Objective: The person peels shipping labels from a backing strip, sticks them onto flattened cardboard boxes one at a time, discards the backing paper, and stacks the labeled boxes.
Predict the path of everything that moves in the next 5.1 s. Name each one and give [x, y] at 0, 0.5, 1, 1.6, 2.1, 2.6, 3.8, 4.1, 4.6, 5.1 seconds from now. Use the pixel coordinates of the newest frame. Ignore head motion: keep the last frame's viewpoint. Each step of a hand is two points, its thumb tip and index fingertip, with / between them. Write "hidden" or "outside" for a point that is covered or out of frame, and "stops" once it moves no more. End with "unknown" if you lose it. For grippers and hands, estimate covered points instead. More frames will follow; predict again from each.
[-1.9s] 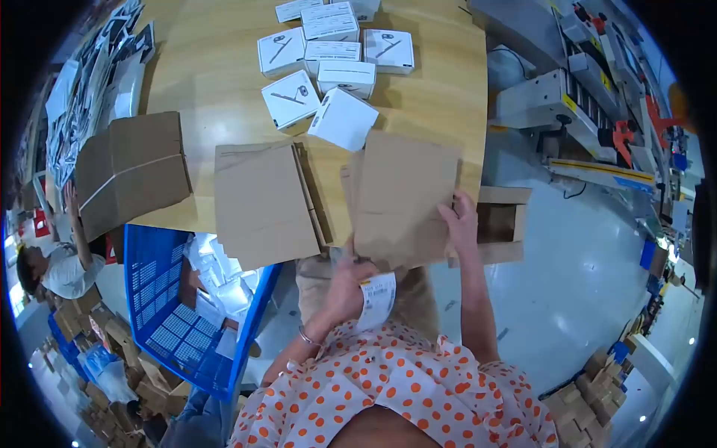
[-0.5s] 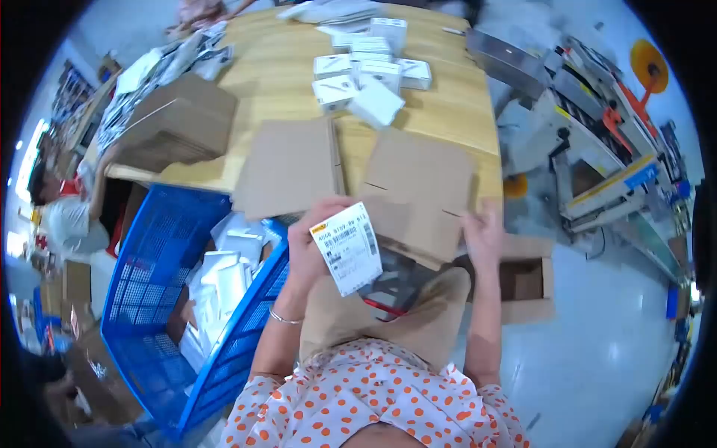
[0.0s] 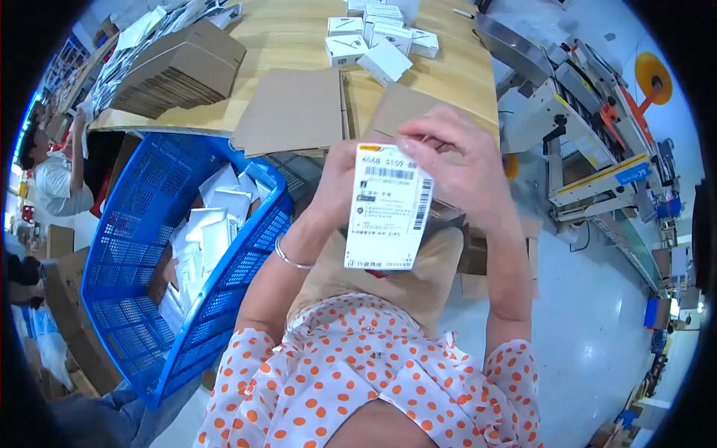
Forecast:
strip of shipping labels: [388, 206] [394, 191] [398, 237] [398, 210] [394, 211] [384, 223] [397, 208] [418, 194] [402, 216] [378, 229]
flattened cardboard box: [420, 118] [420, 118] [420, 118] [420, 118] [420, 118] [420, 118] [463, 71] [467, 82] [467, 82] hidden
flattened cardboard box: hidden hidden hidden hidden hidden hidden [410, 132] [410, 132] [410, 132] [442, 90]
left hand: [392, 169]/[404, 156] [399, 156]/[411, 155] [411, 223]/[421, 216] [403, 204]/[411, 201] [384, 234]/[383, 232] [371, 241]/[370, 239] [382, 187]/[380, 169] [416, 181]/[412, 154] [396, 237]/[395, 232] [345, 242]/[344, 243]
right hand: [411, 152]/[408, 139] [420, 146]/[418, 141] [425, 220]/[426, 211] [425, 184]/[426, 178] [442, 102]/[444, 104] [438, 107]/[440, 105] [464, 82]/[463, 73] [432, 167]/[429, 160] [439, 96]/[441, 96] [489, 69]/[489, 67]

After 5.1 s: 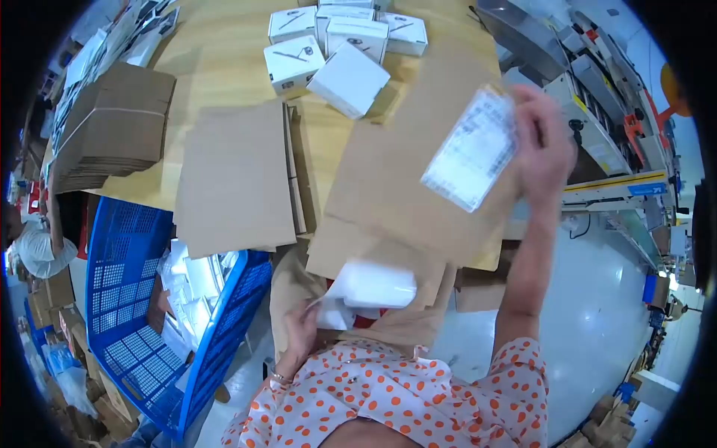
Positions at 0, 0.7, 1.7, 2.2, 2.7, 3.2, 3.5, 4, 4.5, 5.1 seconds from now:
strip of shipping labels: [358, 291] [371, 341] [362, 312] [360, 302] [313, 333] [360, 334] [359, 328] [348, 295] [310, 326] [379, 325]
flattened cardboard box: [437, 162] [468, 112] [468, 112] [468, 112] hidden hidden hidden hidden hidden hidden
flattened cardboard box: [364, 246] [364, 246] [364, 246] [364, 246] [473, 104] [470, 118] [470, 118] [470, 118] hidden hidden
flattened cardboard box: hidden hidden hidden hidden [388, 220] [388, 220] [388, 220] [415, 179] [466, 102] [472, 116]
left hand: [323, 312]/[323, 310] [371, 310]/[344, 270] [362, 301]/[354, 272] [335, 331]/[338, 325] [286, 320]/[280, 315] [369, 311]/[367, 304] [362, 309]/[361, 305] [322, 319]/[324, 313] [290, 315]/[282, 310] [378, 302]/[379, 289]
right hand: [517, 117]/[519, 114] [388, 300]/[381, 291] [403, 262]/[402, 257] [423, 153]/[426, 150] [503, 73]/[502, 65] [384, 311]/[376, 304] [423, 212]/[423, 207] [469, 139]/[467, 131] [478, 89]/[488, 67] [430, 208]/[428, 203]

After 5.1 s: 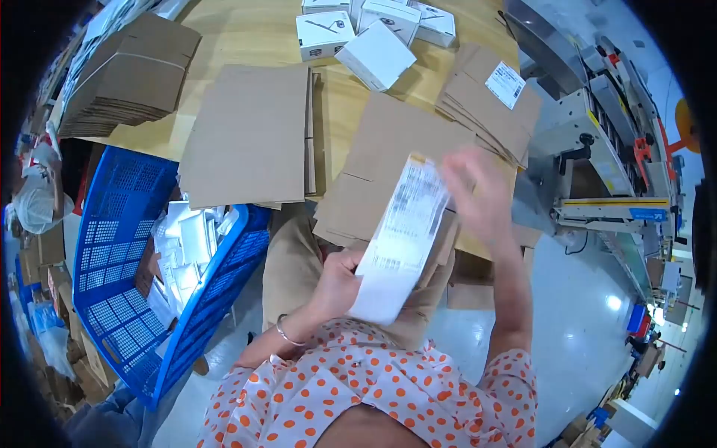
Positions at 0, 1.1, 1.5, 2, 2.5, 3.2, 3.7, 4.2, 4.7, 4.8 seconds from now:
strip of shipping labels: [379, 297] [339, 290] [373, 284] [369, 293] [357, 278] [308, 270] [353, 284] [334, 274] [346, 296] [343, 281]
flattened cardboard box: hidden [403, 182] [403, 182] [403, 182] [403, 182] [514, 103] [493, 100] stops
left hand: [380, 273]/[384, 260] [321, 278]/[314, 259] [359, 262]/[361, 243] [364, 258]/[364, 251] [335, 295]/[339, 285] [284, 265]/[277, 257] [349, 256]/[341, 225] [349, 261]/[336, 237] [351, 272]/[354, 261] [338, 280]/[343, 270]
right hand: [446, 181]/[446, 175] [486, 96]/[481, 81] [384, 254]/[380, 242] [396, 262]/[395, 256] [443, 140]/[446, 138] [557, 76]/[560, 69] [385, 226]/[363, 199] [362, 250]/[349, 231] [414, 231]/[414, 227] [442, 186]/[443, 185]

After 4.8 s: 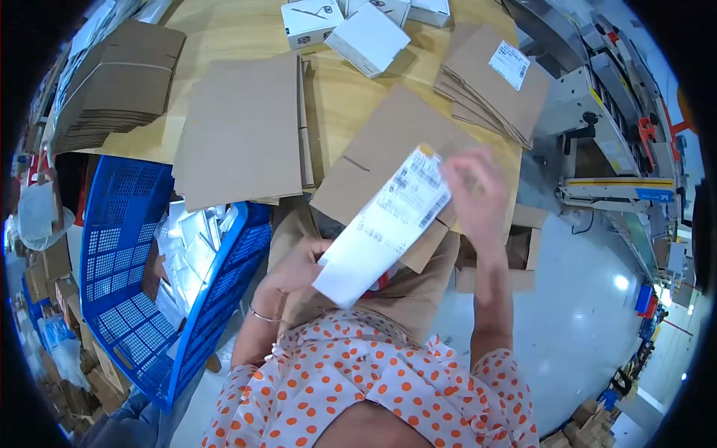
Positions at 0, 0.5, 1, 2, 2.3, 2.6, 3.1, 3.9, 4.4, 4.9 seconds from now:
strip of shipping labels: [347, 274] [349, 255] [276, 274] [351, 263] [353, 255] [350, 257] [340, 254] [203, 222] [293, 273] [304, 323]
flattened cardboard box: [398, 174] [398, 174] [503, 60] [485, 63] [485, 63] [485, 63] [485, 63] hidden hidden hidden
flattened cardboard box: hidden hidden [405, 166] [405, 166] [405, 166] [405, 166] [416, 157] [490, 85] stops
flattened cardboard box: [241, 130] [241, 130] [241, 130] [241, 130] [241, 130] [241, 130] [241, 130] [238, 131] [310, 171] [309, 196]
left hand: [343, 274]/[347, 263] [324, 273]/[329, 265] [233, 264]/[225, 259] [356, 257]/[361, 253] [339, 274]/[343, 266] [333, 274]/[337, 266] [299, 276]/[299, 273] [188, 185]/[185, 178] [290, 252]/[281, 243] [312, 313]/[301, 306]
right hand: [446, 171]/[447, 170] [442, 129]/[445, 125] [557, 44]/[557, 34] [441, 165]/[443, 162] [454, 122]/[455, 120] [451, 120]/[453, 118] [488, 128]/[493, 127] [294, 129]/[299, 111] [363, 178]/[378, 152] [411, 214]/[420, 178]

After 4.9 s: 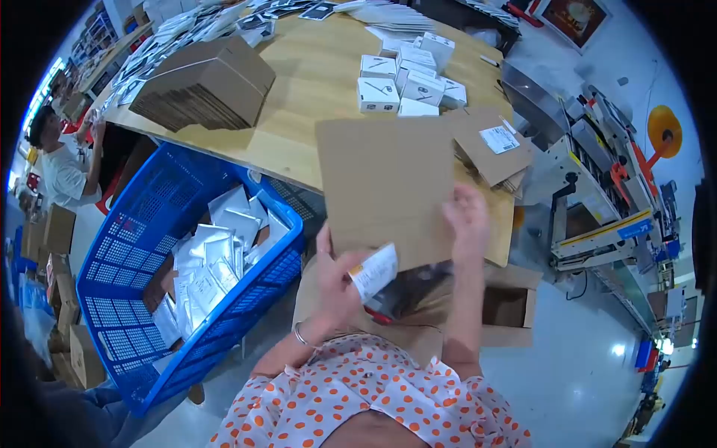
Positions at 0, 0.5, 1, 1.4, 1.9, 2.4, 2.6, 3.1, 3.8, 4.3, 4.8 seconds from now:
strip of shipping labels: [373, 273] [352, 310] [338, 305] [355, 281] [371, 300] [337, 293] [337, 305] [362, 291] [402, 280] [398, 278] [395, 283]
flattened cardboard box: [387, 190] [539, 204] [380, 210] [380, 201] [448, 189] [441, 188] [461, 199] [394, 197] stops
left hand: [379, 268]/[377, 254] [359, 311]/[357, 296] [343, 289]/[338, 279] [355, 280]/[351, 268] [375, 307]/[378, 290] [339, 291]/[332, 276] [338, 306]/[332, 289] [365, 278]/[364, 267] [396, 288]/[400, 281] [390, 303]/[394, 293] [379, 301]/[383, 298]
right hand: [447, 209]/[453, 188] [545, 235]/[544, 219] [432, 218]/[429, 211] [409, 257]/[406, 215] [483, 234]/[483, 222] [499, 220]/[500, 214] [514, 153]/[515, 141] [388, 183]/[383, 174] [417, 170]/[417, 169] [398, 153]/[397, 151] [400, 150]/[399, 148]

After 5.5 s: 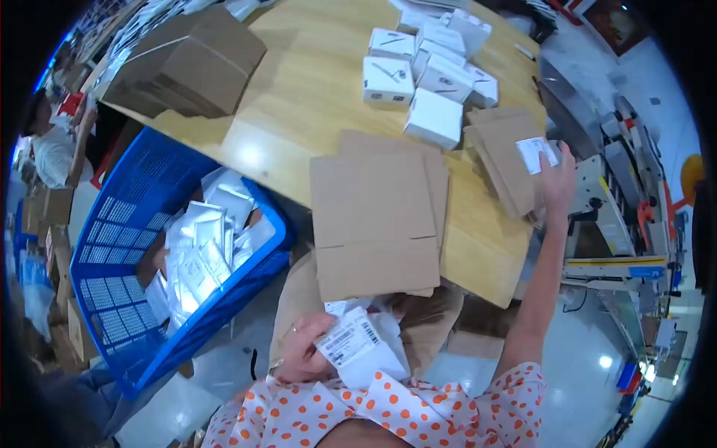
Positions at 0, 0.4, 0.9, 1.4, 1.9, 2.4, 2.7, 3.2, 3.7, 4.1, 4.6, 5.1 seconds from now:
strip of shipping labels: [358, 345] [369, 339] [379, 319] [377, 310] [353, 334] [365, 333] [369, 323] [366, 307] [391, 282] [316, 297] [399, 263] [357, 295]
flattened cardboard box: [374, 226] [374, 226] [374, 226] [374, 226] [531, 167] [523, 169] [523, 169] [523, 169] hidden hidden hidden hidden
flattened cardboard box: hidden hidden hidden hidden [383, 211] [383, 211] [383, 211] [383, 211] [426, 184] [517, 161] [521, 181] [521, 181]
left hand: [339, 339]/[335, 323] [369, 322]/[367, 304] [370, 333]/[373, 322] [356, 337]/[365, 333] [317, 315]/[318, 297] [374, 315]/[370, 296] [371, 302]/[373, 297] [348, 324]/[358, 315] [334, 320]/[339, 313] [293, 294]/[290, 282] [344, 304]/[331, 259] [361, 320]/[362, 310]
right hand: [546, 156]/[560, 145] [391, 313]/[383, 302] [393, 185]/[394, 184] [379, 162]/[380, 159] [570, 167]/[574, 160] [383, 301]/[375, 288] [394, 295]/[390, 289] [407, 166]/[409, 165] [480, 160]/[481, 155] [554, 153]/[560, 140] [416, 261]/[416, 252] [377, 313]/[374, 299]

